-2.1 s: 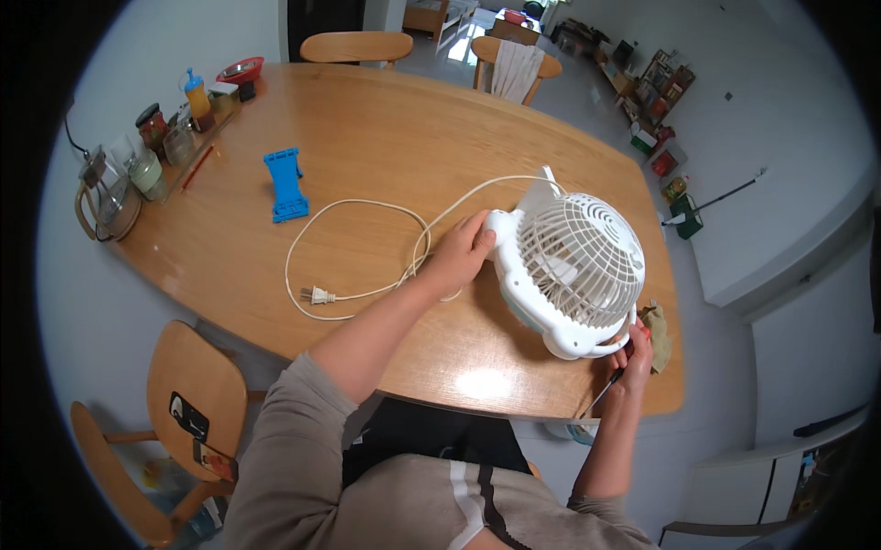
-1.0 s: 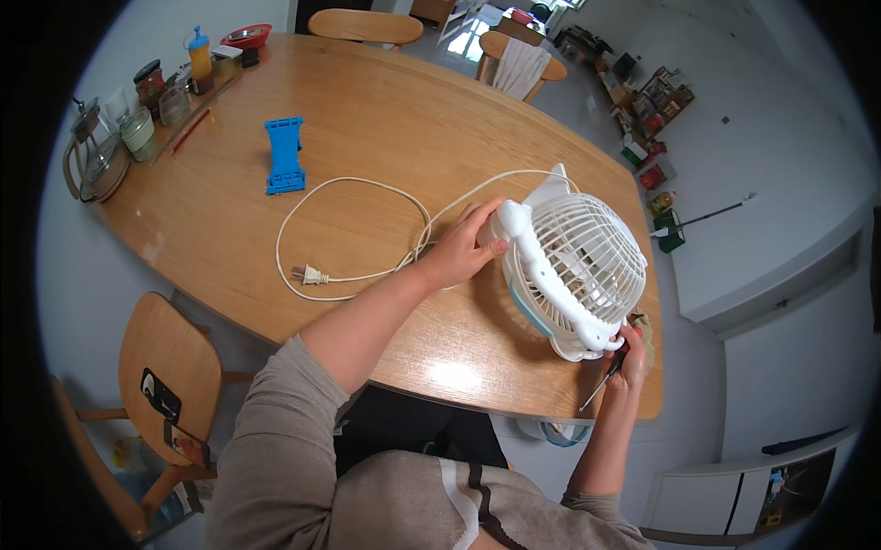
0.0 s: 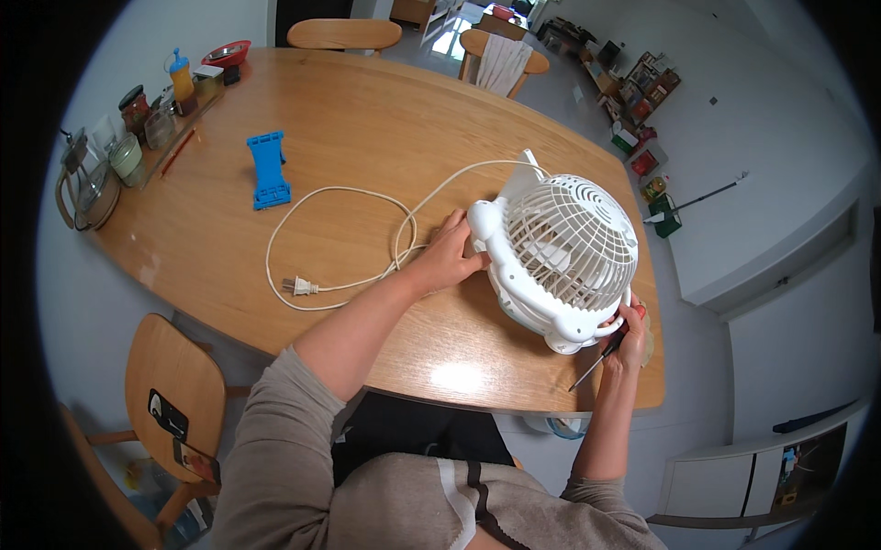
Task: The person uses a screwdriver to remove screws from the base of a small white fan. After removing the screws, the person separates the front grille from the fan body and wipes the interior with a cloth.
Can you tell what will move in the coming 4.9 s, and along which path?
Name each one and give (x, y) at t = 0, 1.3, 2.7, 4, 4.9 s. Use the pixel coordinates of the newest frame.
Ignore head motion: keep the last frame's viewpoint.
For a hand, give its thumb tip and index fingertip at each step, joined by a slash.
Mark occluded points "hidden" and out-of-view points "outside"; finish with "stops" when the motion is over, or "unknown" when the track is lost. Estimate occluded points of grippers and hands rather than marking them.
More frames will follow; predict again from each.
white fan body with domed rear cage and cord: (564, 250) (410, 126) (391, 144) (402, 146) (402, 146)
red and black screwdriver: (614, 342) (512, 173) (471, 167) (463, 220) (439, 233)
left hand: (493, 259)/(489, 214) (353, 154)/(347, 142) (336, 146)/(339, 146) (347, 145)/(348, 138) (397, 156)/(404, 147)
right hand: (623, 303)/(621, 286) (492, 147)/(491, 149) (485, 121)/(481, 132) (470, 208)/(470, 209) (497, 297)/(499, 286)

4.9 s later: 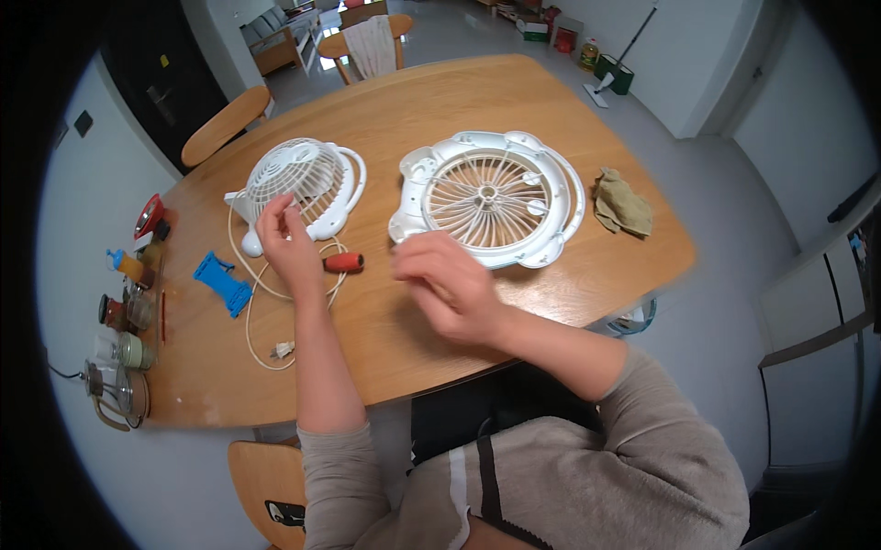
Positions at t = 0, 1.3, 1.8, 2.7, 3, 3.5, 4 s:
white and blue front fan grille: (486, 198) (486, 198) (485, 203) (460, 211) (452, 220) (453, 221) (459, 214)
olive cleaning cloth: (621, 203) (603, 198) (556, 208) (531, 185) (533, 216) (538, 254) (498, 323)
left hand: (290, 208)/(291, 198) (489, 294)/(488, 260) (442, 246)/(422, 212) (372, 239)/(363, 211) (361, 239)/(354, 214) (355, 238)/(353, 211) (354, 245)/(351, 217)
right hand: (418, 272)/(403, 265) (613, 193)/(618, 185) (561, 210)/(565, 199) (537, 207)/(532, 194) (540, 222)/(535, 213) (551, 244)/(551, 232) (508, 312)/(503, 299)

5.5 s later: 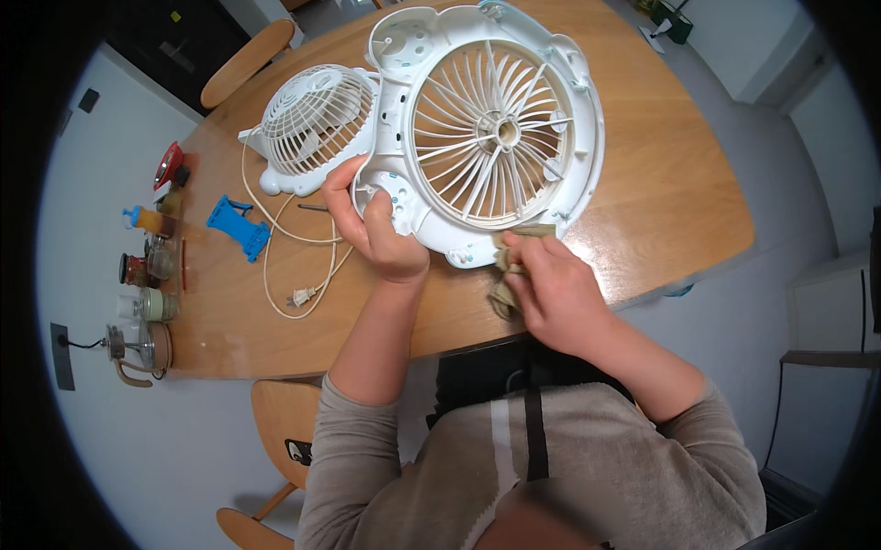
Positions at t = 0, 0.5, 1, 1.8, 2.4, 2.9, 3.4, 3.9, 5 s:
white and blue front fan grille: (496, 133) (495, 133) (497, 133) (504, 131) (501, 131) (500, 126) (504, 130) (503, 141) (508, 165)
olive cleaning cloth: (511, 275) (501, 280) (483, 299) (474, 283) (474, 295) (447, 256) (446, 274) (447, 278) (475, 109)
left hand: (376, 198)/(364, 160) (385, 196)/(371, 160) (383, 193)/(371, 160) (378, 201)/(366, 163) (381, 202)/(366, 162) (388, 214)/(373, 167) (371, 223)/(375, 173) (356, 230)/(378, 171) (376, 198)/(396, 166)
right hand: (507, 276)/(509, 257) (501, 277)/(495, 242) (482, 276)/(470, 240) (479, 281)/(469, 237) (471, 279)/(477, 248) (463, 246)/(456, 234) (457, 258)/(440, 244) (459, 242)/(439, 230) (441, 140)/(432, 124)

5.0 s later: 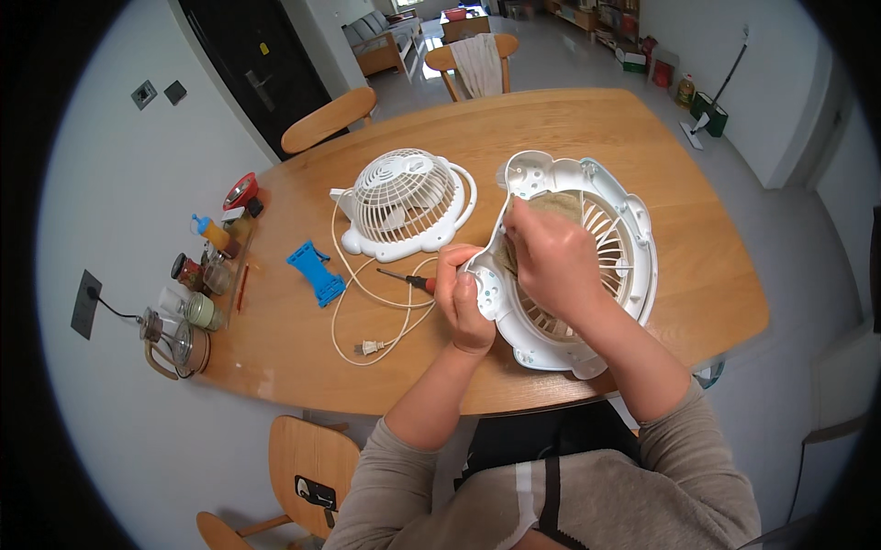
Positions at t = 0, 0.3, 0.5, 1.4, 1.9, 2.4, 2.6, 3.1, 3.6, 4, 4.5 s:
white and blue front fan grille: (567, 264) (566, 263) (567, 264) (557, 264) (549, 265) (557, 269) (552, 271) (584, 210) (607, 284) stops
olive cleaning cloth: (548, 217) (530, 237) (546, 278) (583, 218) (563, 212) (545, 204) (549, 217) (701, 251) (741, 264) (668, 246) (579, 233)
left hand: (465, 276)/(480, 254) (456, 269)/(471, 253) (452, 270)/(469, 250) (443, 272)/(458, 251) (441, 272)/(458, 253) (455, 274)/(468, 255) (458, 271)/(470, 257) (573, 311)/(581, 288) (598, 377)/(615, 374) (590, 335)/(591, 280) (587, 317)/(541, 241)
right hand: (519, 239)/(515, 225) (510, 296)/(501, 280) (551, 251)/(549, 245) (600, 187)/(598, 179) (564, 251)/(554, 239) (535, 226)/(541, 206) (545, 244)/(549, 230) (718, 236)/(722, 232) (763, 245)/(766, 241) (676, 233)/(681, 224) (582, 239)/(574, 220)

